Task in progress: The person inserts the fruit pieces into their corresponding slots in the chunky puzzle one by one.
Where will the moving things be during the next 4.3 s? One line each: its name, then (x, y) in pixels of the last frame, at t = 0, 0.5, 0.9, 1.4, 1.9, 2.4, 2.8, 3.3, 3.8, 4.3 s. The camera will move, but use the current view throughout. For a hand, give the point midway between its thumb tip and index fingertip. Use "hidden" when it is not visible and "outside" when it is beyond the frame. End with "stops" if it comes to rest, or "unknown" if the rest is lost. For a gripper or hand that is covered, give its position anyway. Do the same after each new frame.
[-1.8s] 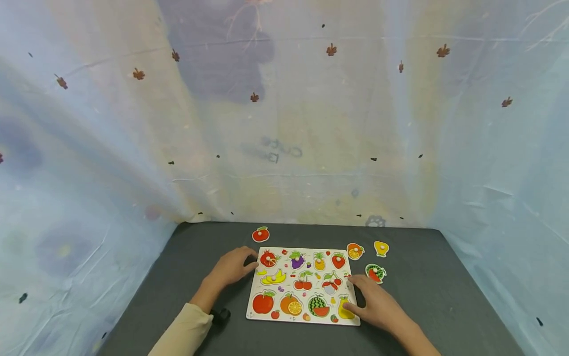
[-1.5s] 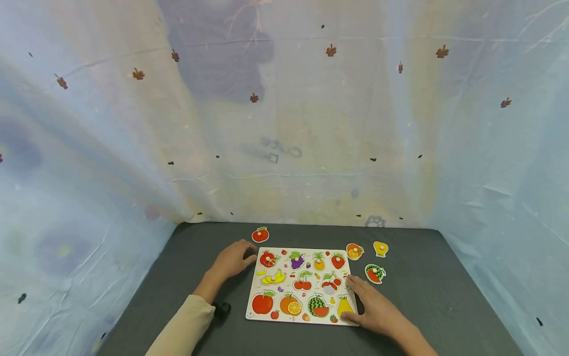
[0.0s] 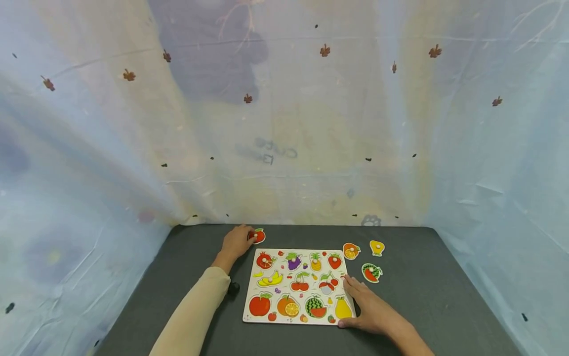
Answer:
red apple puzzle piece: (257, 236) (257, 238) (257, 239) (256, 239) (257, 239) (259, 243) (261, 250) (260, 262) (258, 273) (258, 285)
left hand: (251, 238) (251, 239) (250, 240) (249, 239) (252, 239) (253, 244) (256, 250) (254, 263) (252, 275) (252, 285)

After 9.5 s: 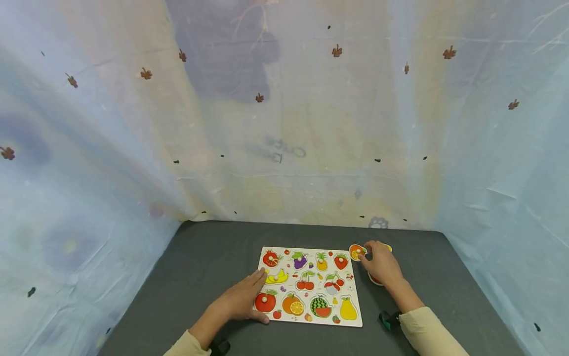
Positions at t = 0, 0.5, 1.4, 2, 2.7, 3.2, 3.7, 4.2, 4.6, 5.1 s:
orange fruit puzzle piece: (357, 252) (358, 253) (357, 252) (354, 249) (341, 255) (334, 262) (322, 273) (310, 285) (300, 294) (293, 302)
right hand: (359, 255) (359, 256) (357, 255) (354, 250) (340, 258) (332, 265) (320, 274) (308, 286) (299, 295) (292, 302)

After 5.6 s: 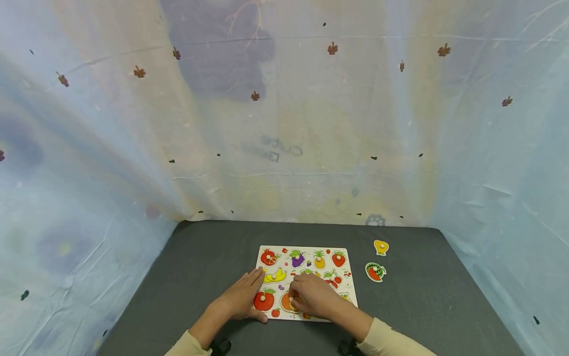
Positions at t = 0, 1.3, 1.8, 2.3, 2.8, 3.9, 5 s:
right hand: (288, 302) (291, 305) (300, 303) (312, 294) (329, 288) (372, 271) (374, 273)

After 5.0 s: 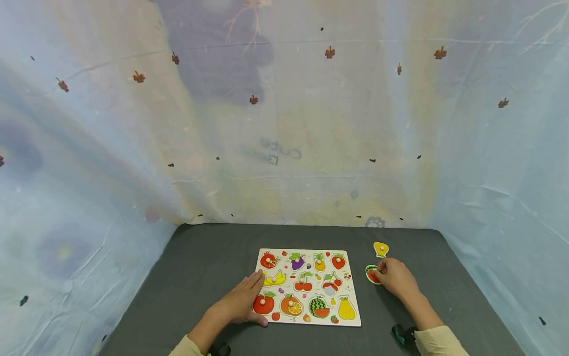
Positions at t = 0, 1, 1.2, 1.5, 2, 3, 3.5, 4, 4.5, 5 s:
watermelon puzzle piece: (374, 274) (371, 272) (367, 270) (362, 269) (354, 268) (334, 283) (326, 293) (320, 304) stops
right hand: (374, 275) (370, 273) (366, 272) (360, 271) (352, 271) (331, 286) (322, 295) (316, 305) (314, 309) (313, 309)

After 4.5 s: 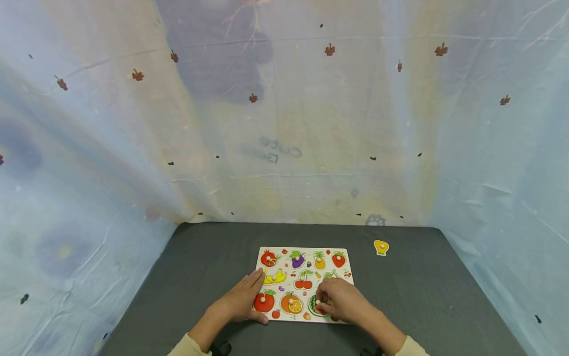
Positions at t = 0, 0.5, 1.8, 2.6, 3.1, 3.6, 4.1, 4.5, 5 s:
right hand: (314, 307) (313, 308) (324, 307) (344, 288) (358, 272) (369, 258) (378, 249) stops

